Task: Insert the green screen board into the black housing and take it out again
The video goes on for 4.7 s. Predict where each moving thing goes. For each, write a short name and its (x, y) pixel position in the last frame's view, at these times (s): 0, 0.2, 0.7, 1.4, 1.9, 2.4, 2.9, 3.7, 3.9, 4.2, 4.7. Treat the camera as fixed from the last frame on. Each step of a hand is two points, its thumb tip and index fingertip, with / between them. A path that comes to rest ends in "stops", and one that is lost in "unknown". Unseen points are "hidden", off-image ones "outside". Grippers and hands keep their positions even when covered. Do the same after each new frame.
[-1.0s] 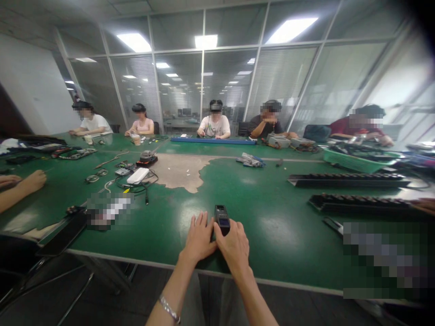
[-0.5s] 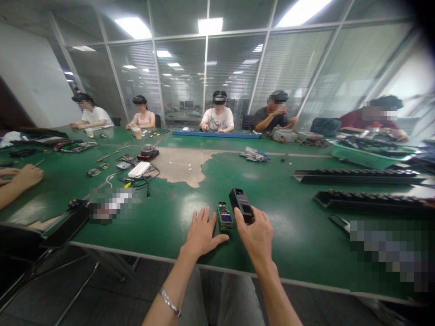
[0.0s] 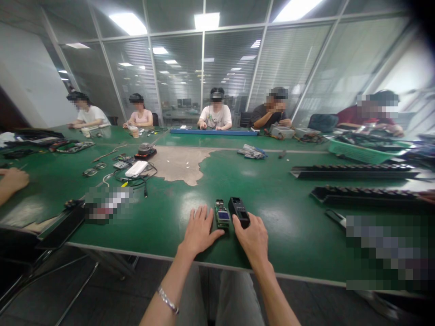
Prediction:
black plastic housing: (239, 212) (238, 212) (239, 213) (224, 205) (221, 210) (222, 213) (224, 210) (243, 213) stops
right hand: (236, 216)/(244, 214) (235, 218)/(242, 216) (235, 219)/(244, 215) (219, 208)/(227, 210) (218, 216)/(226, 216) (217, 219)/(232, 211) (220, 215)/(227, 216) (241, 218)/(248, 217) (240, 219)/(249, 218) (239, 221)/(253, 216) (240, 216)/(248, 216)

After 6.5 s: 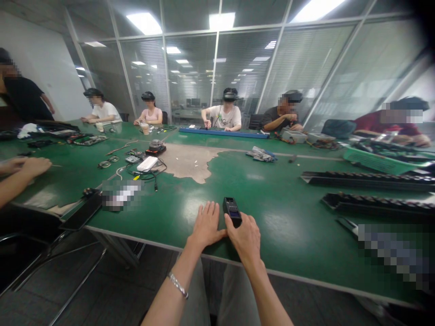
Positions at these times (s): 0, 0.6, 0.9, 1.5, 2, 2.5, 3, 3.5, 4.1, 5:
black plastic housing: (232, 212) (253, 211) (252, 214) (254, 216) (253, 216) (256, 215) (237, 206) (232, 213) (233, 214) (255, 212)
right hand: (228, 215)/(237, 215) (249, 215)/(257, 215) (248, 219)/(257, 218) (249, 221)/(267, 214) (249, 222)/(260, 218) (252, 220)/(259, 218) (234, 208)/(242, 207) (231, 218)/(240, 213) (228, 218)/(242, 211) (253, 218)/(261, 214)

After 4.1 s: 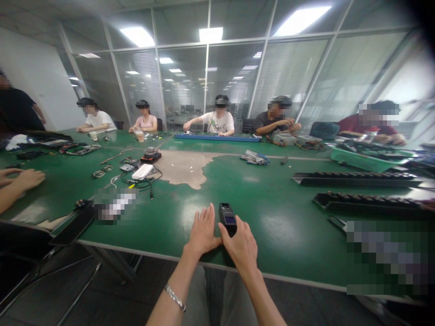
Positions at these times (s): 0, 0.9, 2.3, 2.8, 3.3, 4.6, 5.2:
black plastic housing: (228, 219) (249, 216) (241, 209) (228, 216) (228, 218) (248, 220) (247, 221)
left hand: (221, 235)/(213, 206) (230, 235)/(218, 214) (231, 240)/(215, 208) (223, 237)/(215, 214) (223, 235)/(215, 214) (231, 235)/(220, 214) (230, 233)/(222, 214)
right hand: (224, 224)/(236, 216) (247, 222)/(255, 218) (241, 213)/(250, 206) (227, 221)/(235, 215) (224, 223)/(234, 220) (245, 225)/(252, 223) (244, 227)/(252, 224)

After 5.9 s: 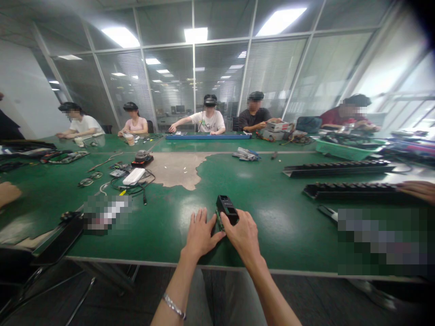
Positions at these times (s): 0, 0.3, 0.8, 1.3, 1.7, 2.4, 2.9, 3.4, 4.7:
black plastic housing: (227, 209) (225, 213) (224, 218) (224, 217) (228, 210) (245, 217) (245, 218) (245, 218) (223, 216)
right hand: (224, 214)/(230, 213) (222, 218)/(228, 218) (221, 225)/(229, 221) (221, 223)/(227, 222) (225, 215)/(231, 212) (242, 222)/(248, 221) (240, 224)/(253, 218) (242, 224)/(249, 221) (222, 220)/(228, 221)

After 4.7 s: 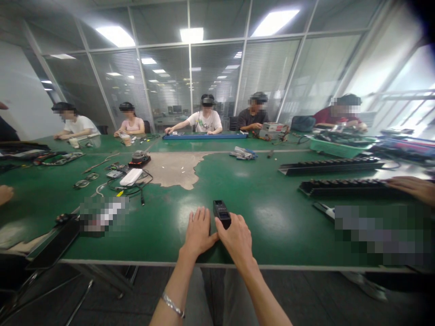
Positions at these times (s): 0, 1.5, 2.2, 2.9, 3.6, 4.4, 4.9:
black plastic housing: (222, 214) (223, 214) (242, 215) (240, 217) (226, 208) (222, 217) (223, 217)
right hand: (220, 219)/(226, 219) (220, 219)/(227, 216) (239, 220)/(247, 216) (238, 223)/(246, 218) (225, 212)/(230, 211) (221, 224)/(227, 221) (218, 222)/(231, 215)

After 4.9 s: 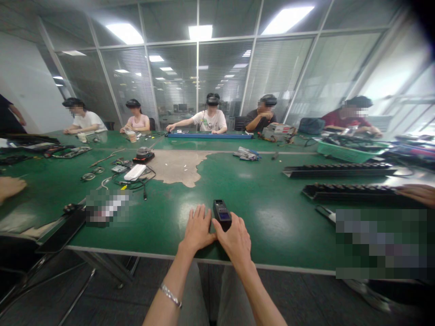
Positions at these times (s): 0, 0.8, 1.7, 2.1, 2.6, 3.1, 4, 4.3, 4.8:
black plastic housing: (222, 215) (240, 209) (242, 217) (242, 216) (226, 205) (218, 212) (219, 211) (227, 204) (240, 214)
right hand: (218, 220)/(231, 213) (238, 213)/(245, 211) (239, 223)/(251, 215) (240, 221)/(249, 218) (224, 208)/(233, 206) (216, 217)/(226, 212) (217, 216)/(225, 213) (224, 209)/(232, 205) (238, 218)/(246, 216)

